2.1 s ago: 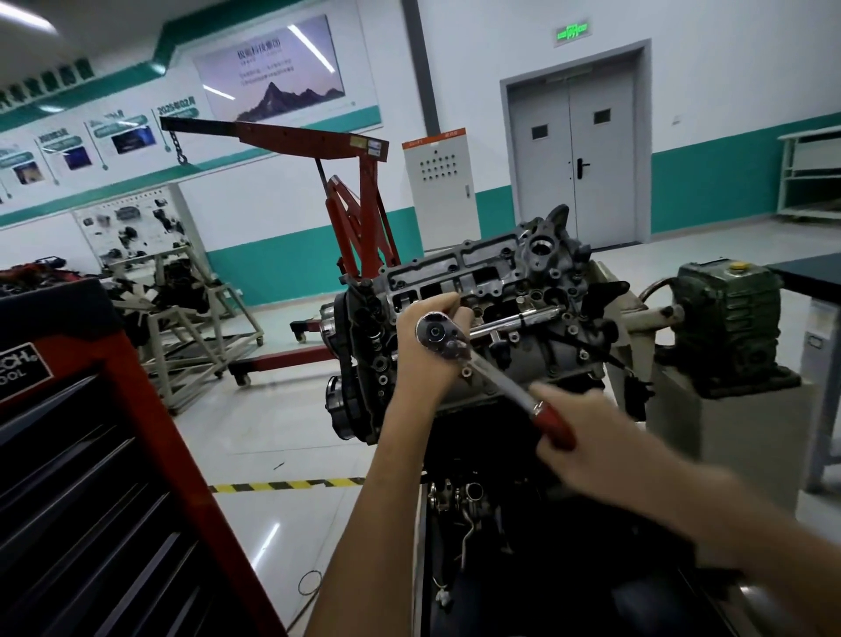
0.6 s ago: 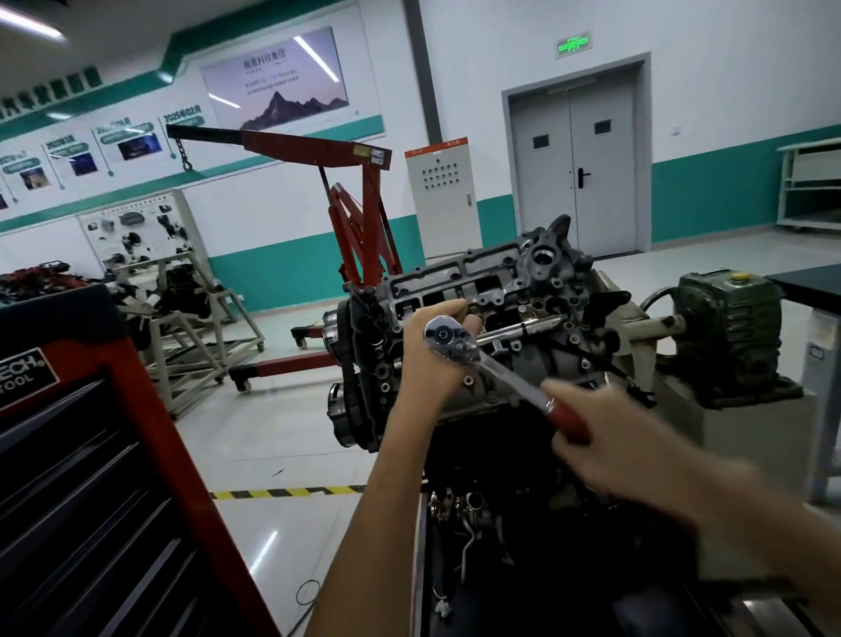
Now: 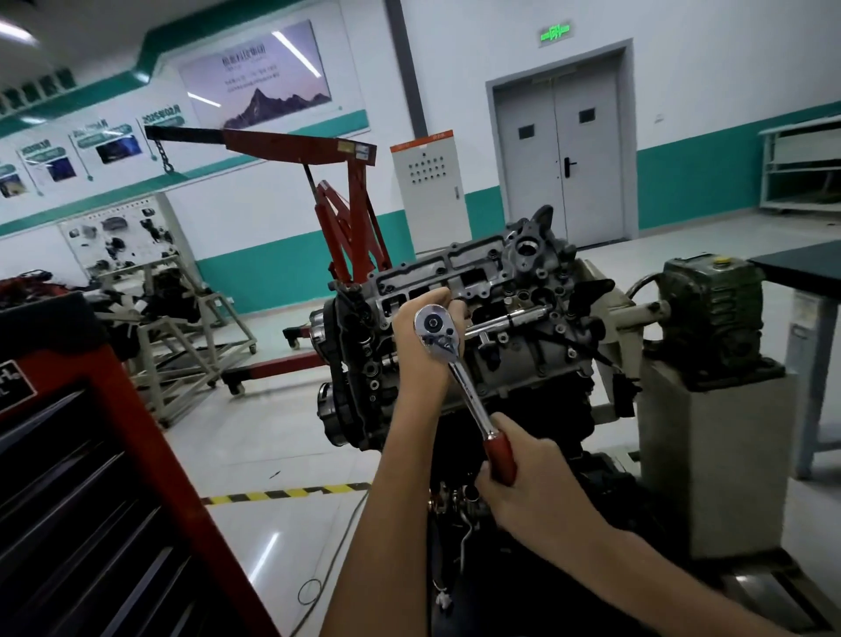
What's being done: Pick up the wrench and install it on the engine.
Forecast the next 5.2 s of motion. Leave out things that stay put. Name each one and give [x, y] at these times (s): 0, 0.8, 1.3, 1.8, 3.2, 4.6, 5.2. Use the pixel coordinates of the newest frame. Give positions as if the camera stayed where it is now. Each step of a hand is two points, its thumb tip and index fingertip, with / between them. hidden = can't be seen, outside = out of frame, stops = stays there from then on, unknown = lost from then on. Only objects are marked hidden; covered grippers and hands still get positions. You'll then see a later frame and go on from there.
ratchet wrench with red handle and extension socket: [467, 387] [494, 369] [478, 391] [518, 340] [516, 327] [525, 315] [508, 352]
left hand: [459, 304]/[458, 330] [470, 306]/[467, 317] [470, 298]/[468, 324] [472, 304]/[460, 324] [472, 310]/[471, 315] [478, 311]/[471, 322] [474, 311]/[477, 321]
right hand: [474, 467]/[478, 461] [536, 435]/[528, 421] [466, 476]/[481, 473] [576, 375]/[565, 362] [580, 347]/[568, 342] [590, 323]/[573, 312] [561, 406]/[546, 392]

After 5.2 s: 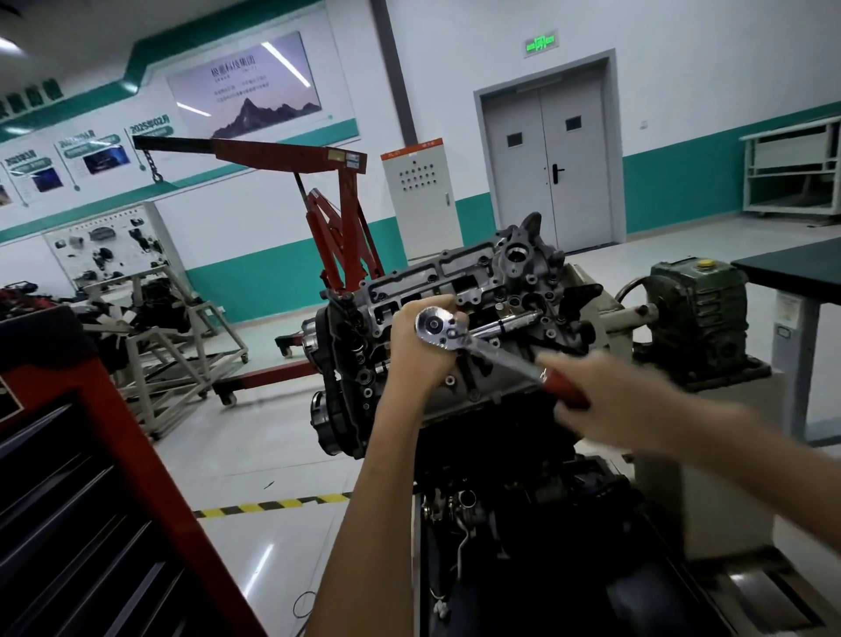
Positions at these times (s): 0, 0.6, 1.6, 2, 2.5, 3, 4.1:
ratchet wrench with red handle and extension socket: [499, 357] [462, 396] [516, 329] [472, 395] [500, 351] [482, 377] [494, 367]
left hand: [465, 317]/[469, 327] [456, 308]/[454, 331] [470, 317]/[458, 333] [466, 307]/[455, 323] [456, 318]/[445, 341] [455, 322]/[452, 340] [468, 289]/[458, 339]
right hand: [553, 410]/[538, 396] [463, 482]/[466, 466] [577, 351]/[559, 339] [464, 482]/[478, 476] [562, 384]/[546, 374] [527, 450]/[514, 439] [512, 437]/[535, 444]

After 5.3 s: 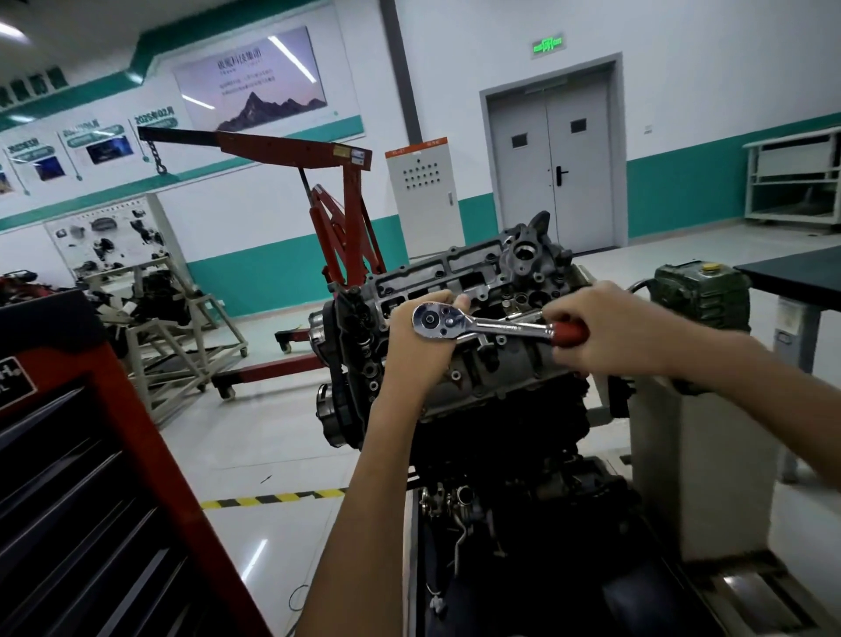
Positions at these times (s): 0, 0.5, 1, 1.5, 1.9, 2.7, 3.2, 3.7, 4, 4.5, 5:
ratchet wrench with red handle and extension socket: [499, 327] [452, 388] [472, 384] [509, 321] [468, 387] [481, 375] [472, 381] [482, 333] [451, 396] [499, 340] [494, 351]
left hand: [464, 295]/[443, 332] [450, 302]/[437, 342] [459, 294]/[449, 329] [469, 299]/[458, 333] [473, 297]/[465, 326] [469, 299]/[456, 332] [458, 294]/[452, 323] [453, 311]/[445, 334] [452, 302]/[446, 324] [458, 308]/[452, 329] [459, 317]/[459, 326]
right hand: [549, 360]/[563, 357] [471, 460]/[486, 462] [486, 457]/[511, 461] [566, 335]/[578, 333] [469, 464]/[484, 471] [504, 446]/[513, 447] [485, 452]/[505, 456] [538, 343]/[535, 345] [443, 476]/[460, 480] [551, 374]/[550, 373] [549, 398]/[543, 402]

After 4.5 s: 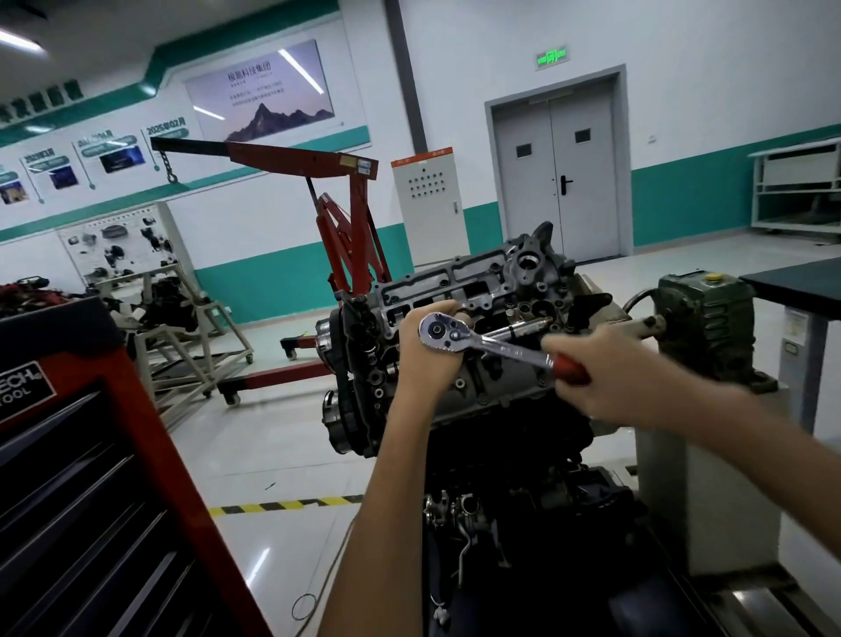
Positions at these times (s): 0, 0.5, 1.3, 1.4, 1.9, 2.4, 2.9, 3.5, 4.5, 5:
ratchet wrench with red handle and extension socket: [502, 348] [498, 359] [517, 344] [516, 346] [491, 384] [473, 405] [511, 371] [522, 337] [476, 407] [511, 353]
left hand: [462, 316]/[456, 337] [463, 325]/[463, 335] [474, 329]/[468, 336] [475, 324]/[474, 338] [467, 324]/[469, 331] [482, 319]/[470, 346] [475, 327]/[471, 334] [474, 334]/[468, 351] [473, 319]/[461, 340] [470, 324]/[458, 351]
right hand: [554, 382]/[552, 381] [551, 406]/[546, 409] [569, 378]/[566, 381] [571, 371]/[571, 373] [534, 448]/[530, 447] [450, 492]/[463, 497] [554, 418]/[550, 414] [576, 352]/[564, 350] [471, 491]/[488, 495] [566, 381]/[561, 379]

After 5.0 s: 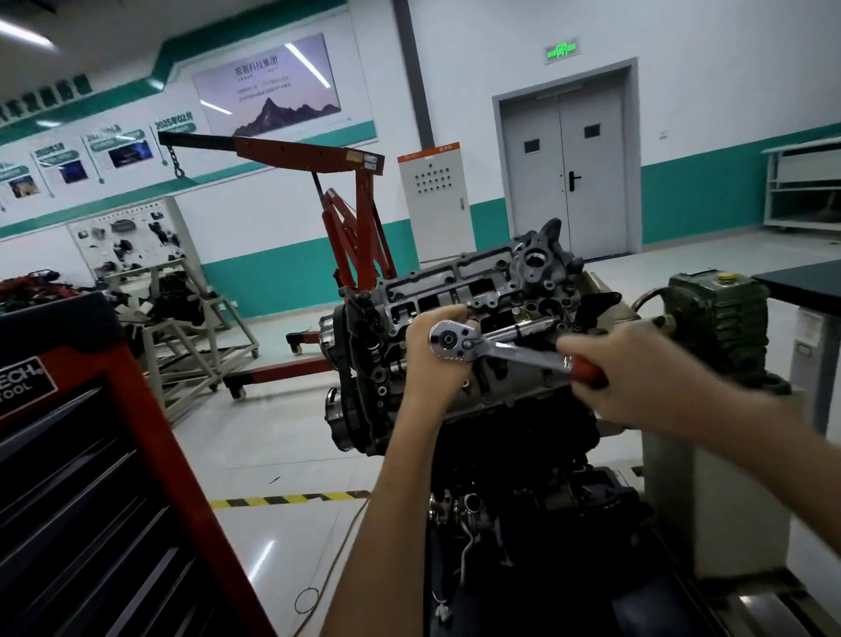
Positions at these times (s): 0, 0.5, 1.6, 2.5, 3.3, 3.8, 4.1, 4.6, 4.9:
ratchet wrench with red handle and extension socket: [516, 353] [510, 362] [482, 399] [486, 392] [511, 363] [481, 404] [536, 333] [489, 396] [534, 342]
left hand: [476, 323]/[462, 351] [470, 331]/[466, 337] [472, 314]/[464, 331] [473, 324]/[461, 342] [474, 327]/[475, 337] [477, 321]/[464, 332] [482, 331]/[477, 346] [471, 330]/[462, 342] [490, 328]/[482, 336]
right hand: [574, 383]/[569, 381] [566, 404]/[566, 407] [485, 487]/[503, 488] [510, 472]/[518, 473] [562, 413]/[556, 414] [464, 494]/[485, 499] [592, 353]/[584, 356] [510, 480]/[518, 482] [590, 367]/[581, 364]

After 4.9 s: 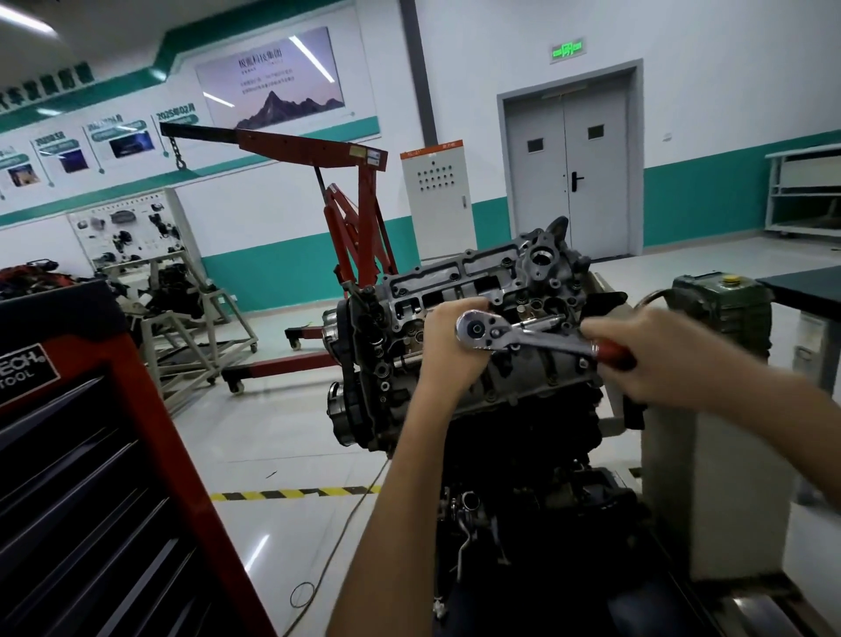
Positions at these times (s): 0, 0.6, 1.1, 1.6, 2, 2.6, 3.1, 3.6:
ratchet wrench with red handle and extension socket: [541, 340] [531, 329] [476, 401] [494, 390] [538, 349] [510, 389] [494, 402] [538, 369]
left hand: [498, 325]/[490, 333] [488, 324]/[480, 329] [471, 319]/[458, 335] [475, 318]/[464, 327] [493, 331]/[482, 346] [480, 327]/[476, 342] [489, 316]/[482, 323] [495, 322]/[480, 342]
right hand: [598, 366]/[589, 363] [586, 342]/[581, 341] [485, 486]/[492, 489] [501, 473]/[513, 477] [595, 385]/[586, 387] [547, 459]/[551, 463] [472, 495]/[491, 499] [579, 416]/[574, 400]

